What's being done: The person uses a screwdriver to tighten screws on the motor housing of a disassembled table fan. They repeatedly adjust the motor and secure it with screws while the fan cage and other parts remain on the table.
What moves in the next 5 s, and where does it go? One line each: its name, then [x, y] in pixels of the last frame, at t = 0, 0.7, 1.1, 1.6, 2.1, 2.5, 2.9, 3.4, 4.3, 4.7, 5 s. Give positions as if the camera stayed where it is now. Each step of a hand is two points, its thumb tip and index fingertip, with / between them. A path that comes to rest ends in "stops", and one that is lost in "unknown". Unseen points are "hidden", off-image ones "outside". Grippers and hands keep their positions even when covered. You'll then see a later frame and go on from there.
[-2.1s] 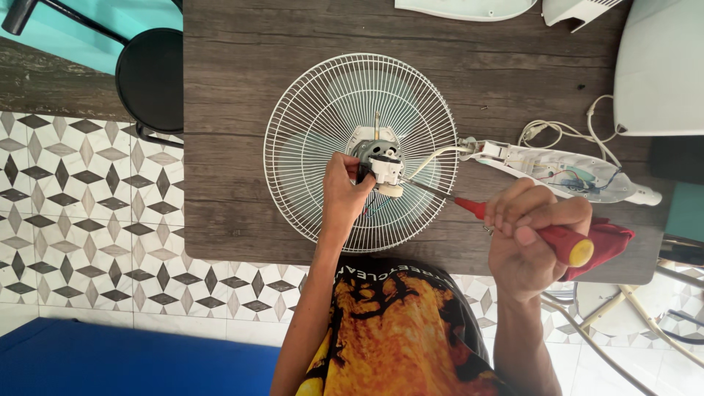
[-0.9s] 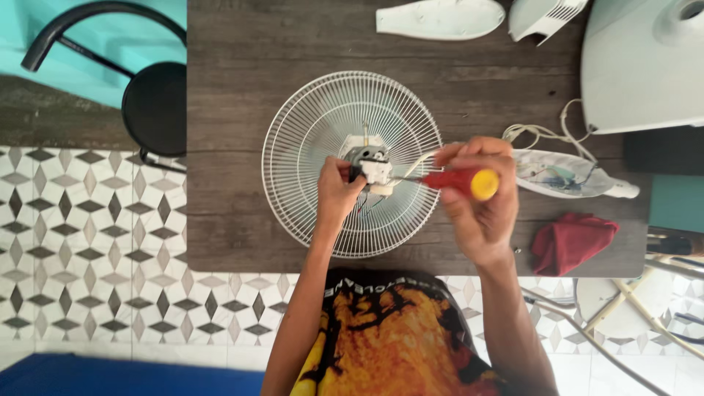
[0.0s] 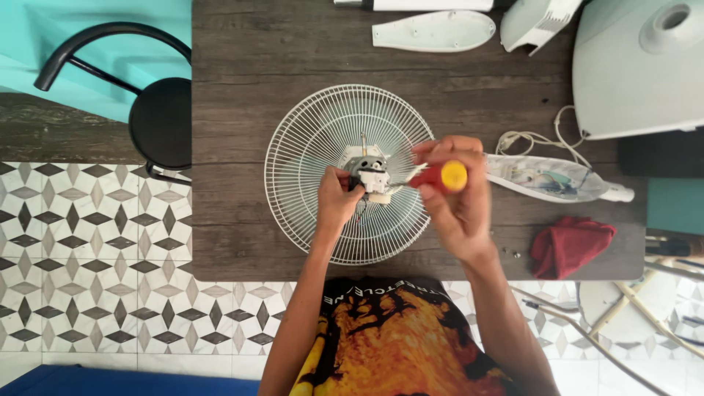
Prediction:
red screwdriver with yellow cap: [425, 179] [448, 180] [438, 190] [448, 201] [446, 193] [472, 179] [477, 153] [469, 152] [442, 156] [438, 139] [441, 143]
left hand: [365, 186]/[350, 178] [366, 186]/[351, 177] [364, 184]/[350, 176] [363, 182]/[350, 175] [361, 185]/[375, 163] [362, 185]/[370, 158] [366, 188]/[374, 164] stops
right hand: [427, 188]/[442, 163] [438, 171]/[478, 146] [428, 185]/[472, 164] [434, 191]/[471, 179] [431, 186]/[467, 175] [488, 191]/[497, 170] [513, 169]/[512, 152] [503, 170]/[500, 156] [450, 179]/[457, 151] [466, 161]/[470, 122] [439, 136]/[471, 116]

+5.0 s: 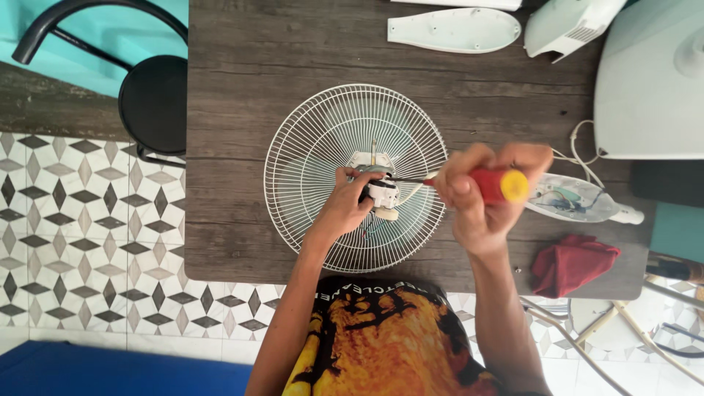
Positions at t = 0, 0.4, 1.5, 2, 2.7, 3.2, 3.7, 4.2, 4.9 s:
red screwdriver with yellow cap: [462, 184] [448, 191] [446, 219] [448, 209] [455, 165] [455, 159] [472, 150] [469, 148] [475, 125]
left hand: [368, 201]/[378, 176] [368, 201]/[379, 179] [369, 199]/[369, 178] [364, 201]/[361, 178] [390, 189]/[372, 174] [393, 188]/[373, 177] [393, 188]/[365, 171] [394, 187]/[372, 169] [395, 190]/[377, 175]
right hand: [462, 179]/[496, 157] [454, 180]/[480, 160] [430, 200]/[475, 189] [435, 197]/[475, 178] [513, 179]/[472, 139] [451, 152]/[470, 128] [463, 128]/[501, 111] [450, 142]/[488, 121] [485, 134]/[498, 103]

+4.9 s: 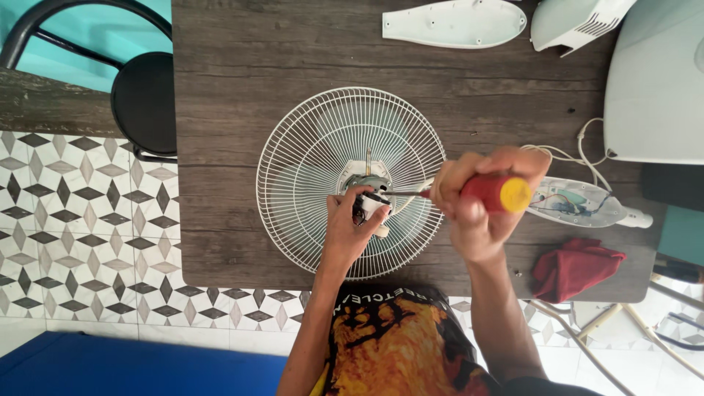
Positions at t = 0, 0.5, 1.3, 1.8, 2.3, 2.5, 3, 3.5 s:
red screwdriver with yellow cap: [460, 195] [454, 196] [490, 233] [487, 253] [481, 258] [484, 248] [480, 242] [479, 252]
grey fan motor with white gearbox: [371, 198] [368, 196] [365, 190] [371, 182] [374, 181] [375, 181] [373, 184] [374, 188]
right hand: [468, 210]/[487, 168] [445, 192]/[503, 172] [547, 261]/[512, 247] [557, 286]/[534, 282] [548, 285]/[535, 285] [544, 275]/[534, 277] [544, 261]/[545, 270] [541, 279]/[548, 278]

